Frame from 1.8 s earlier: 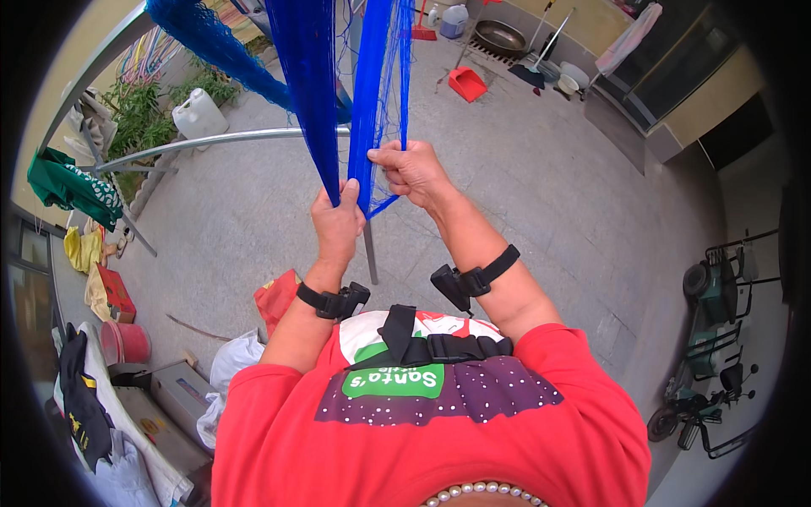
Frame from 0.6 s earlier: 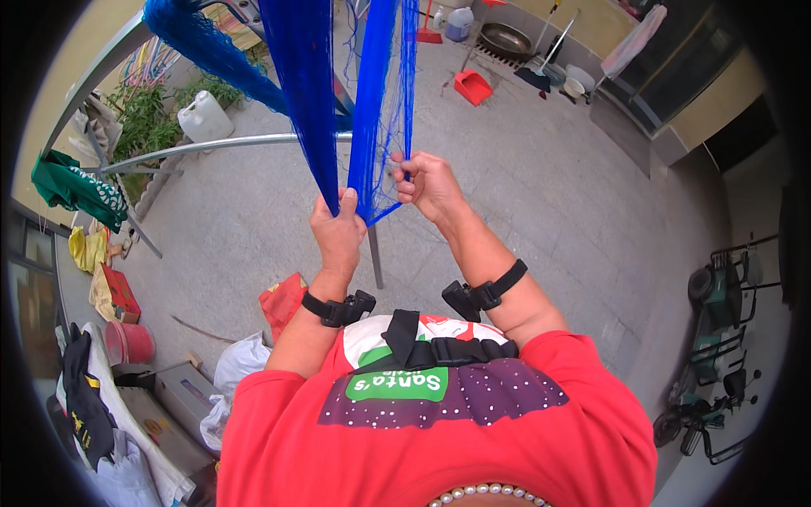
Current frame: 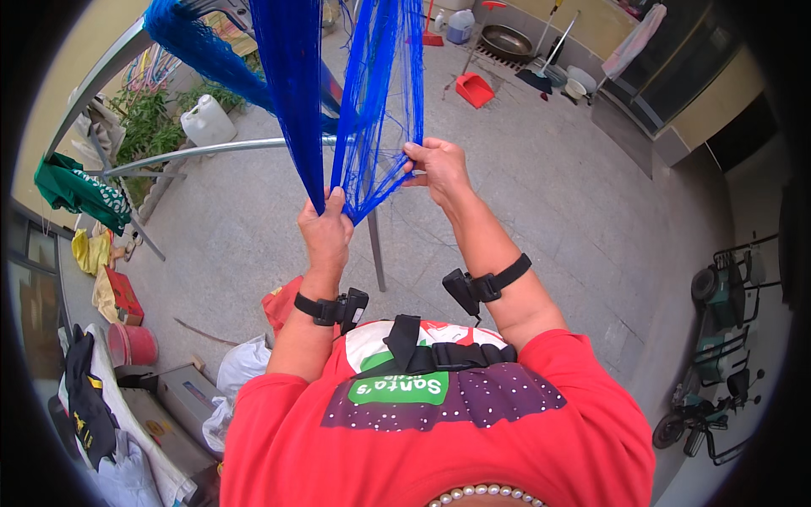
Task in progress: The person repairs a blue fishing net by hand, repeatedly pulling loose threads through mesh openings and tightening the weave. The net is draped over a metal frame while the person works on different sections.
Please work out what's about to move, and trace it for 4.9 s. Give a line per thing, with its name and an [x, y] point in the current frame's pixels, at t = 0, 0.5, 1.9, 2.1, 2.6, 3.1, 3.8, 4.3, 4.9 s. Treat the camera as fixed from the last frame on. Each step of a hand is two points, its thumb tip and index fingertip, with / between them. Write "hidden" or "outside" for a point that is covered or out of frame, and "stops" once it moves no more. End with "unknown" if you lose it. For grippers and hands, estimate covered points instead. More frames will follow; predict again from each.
royal blue fishing net: [336, 101] [338, 101] [331, 103] [332, 105] [326, 108] [331, 118] [338, 117] [327, 115] [317, 104]
left hand: [336, 191]/[337, 193] [339, 192]/[344, 196] [341, 192]/[347, 198] [340, 191]/[346, 198] [341, 192]/[347, 199] [354, 199]/[355, 200] [358, 195]/[360, 201] [349, 195]/[351, 197] [346, 197]/[346, 197]
right hand: [406, 147]/[406, 149] [413, 126]/[407, 128] [439, 133]/[436, 138] [463, 136]/[463, 142] [486, 179]/[486, 186] [473, 207]/[476, 205] [421, 161]/[416, 163] [500, 169]/[494, 169] [533, 225]/[529, 226]

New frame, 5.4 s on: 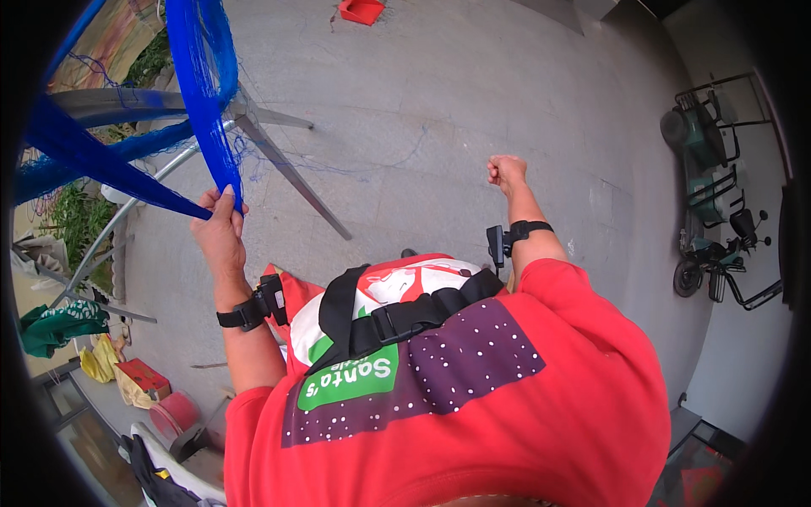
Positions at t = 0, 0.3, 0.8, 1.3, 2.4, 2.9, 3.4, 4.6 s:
royal blue fishing net: [158, 133] [148, 142] [142, 132] [144, 134] [140, 124] [139, 133] [136, 140] [109, 49]
left hand: [228, 187]/[230, 189] [232, 187]/[238, 187] [240, 181]/[250, 183] [236, 181]/[242, 187] [243, 178]/[251, 177] [238, 179]/[241, 186] [227, 186]/[234, 191] [248, 190]/[222, 174]
right hand: [493, 161]/[494, 162] [457, 180]/[461, 185] [253, 132]/[260, 113] [359, 155]/[357, 159] [252, 166]/[247, 163] [288, 128]/[290, 133] [327, 100]/[328, 105] [133, 195]/[135, 208]

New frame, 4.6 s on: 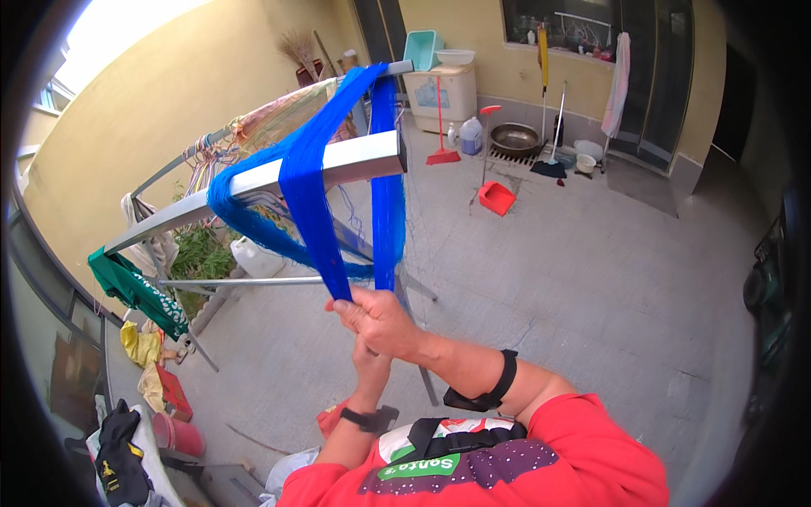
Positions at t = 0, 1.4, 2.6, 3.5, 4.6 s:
royal blue fishing net: [332, 184] [346, 213] [365, 213] [368, 217] [370, 219]
left hand: [390, 337]/[377, 317] [379, 342]/[397, 352] [394, 342]/[409, 356] [387, 341]/[405, 354] [376, 336]/[397, 348]
right hand: [337, 304]/[330, 310] [395, 346]/[382, 331] [419, 202]/[421, 208] [439, 189]/[438, 200] [462, 204]/[460, 206]

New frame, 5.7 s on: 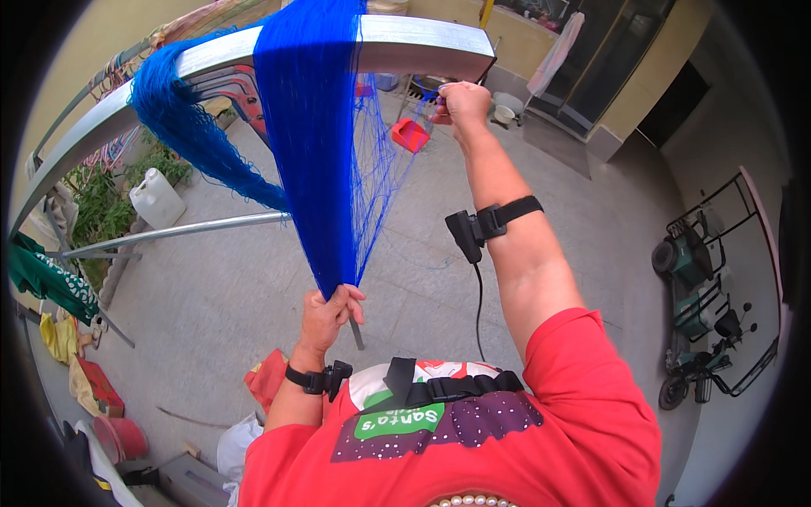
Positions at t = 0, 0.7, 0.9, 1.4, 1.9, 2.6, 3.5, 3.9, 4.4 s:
royal blue fishing net: [317, 139] [329, 137] [323, 143] [322, 145] [342, 147] [344, 143] [231, 176] [227, 177] [219, 177]
right hand: [444, 93]/[440, 93] [485, 243]/[470, 245] [548, 229]/[539, 230] [455, 223]/[461, 208] [395, 139]/[394, 145] [504, 214]/[504, 216] [384, 115]/[375, 132] [369, 114]/[369, 120] [406, 118]/[404, 127]

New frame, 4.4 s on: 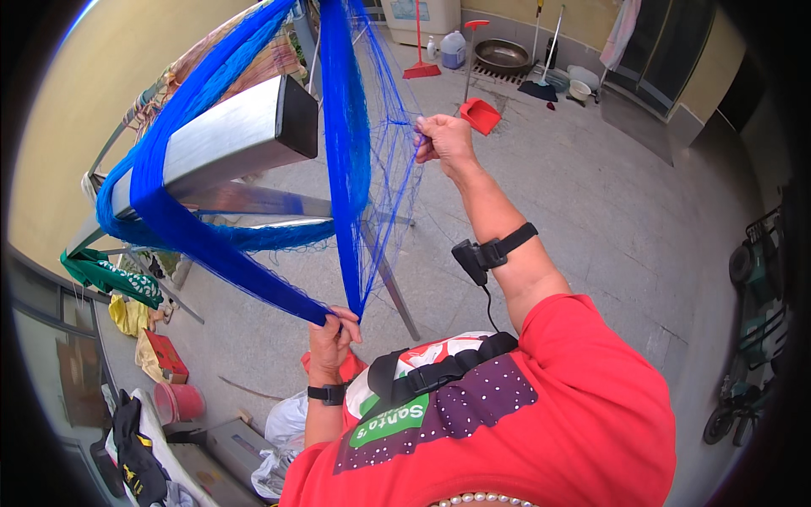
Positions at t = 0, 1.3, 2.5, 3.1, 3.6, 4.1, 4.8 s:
royal blue fishing net: [228, 209] [219, 234] [223, 221] [227, 222] [225, 222] [234, 217] [221, 216]
right hand: [418, 120]/[417, 130] [583, 344]/[584, 347] [354, 130]/[349, 127] [397, 136]/[395, 139] [385, 113]/[390, 107] [366, 120]/[369, 127] [430, 119]/[427, 128]

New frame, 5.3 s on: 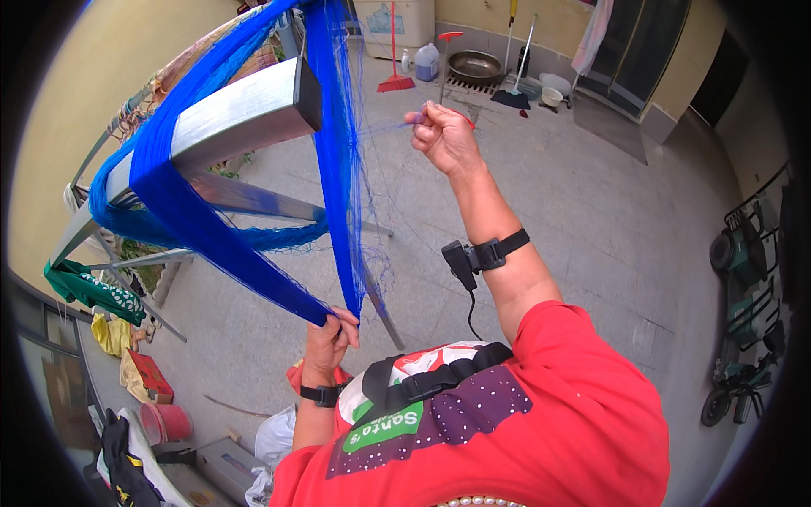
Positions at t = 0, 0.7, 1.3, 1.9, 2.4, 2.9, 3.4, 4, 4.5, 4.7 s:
royal blue fishing net: [222, 203] [220, 215] [217, 216] [219, 222] [217, 217] [216, 222] [214, 216] [227, 203] stops
left hand: [326, 316]/[352, 320] [324, 319]/[351, 321] [325, 316]/[352, 320] [324, 316]/[350, 320] [324, 319]/[351, 322] [340, 307]/[344, 300] [347, 296]/[351, 293] [345, 292]/[347, 293] [329, 291]/[332, 297] [313, 293]/[317, 297]
right hand: [430, 102]/[425, 110] [401, 150]/[405, 149] [402, 129]/[385, 147] [378, 151]/[381, 155] [404, 81]/[400, 86] [482, 101]/[482, 112] [433, 226]/[439, 222] [358, 156]/[361, 161] [397, 152]/[397, 158] [401, 154]/[399, 161]

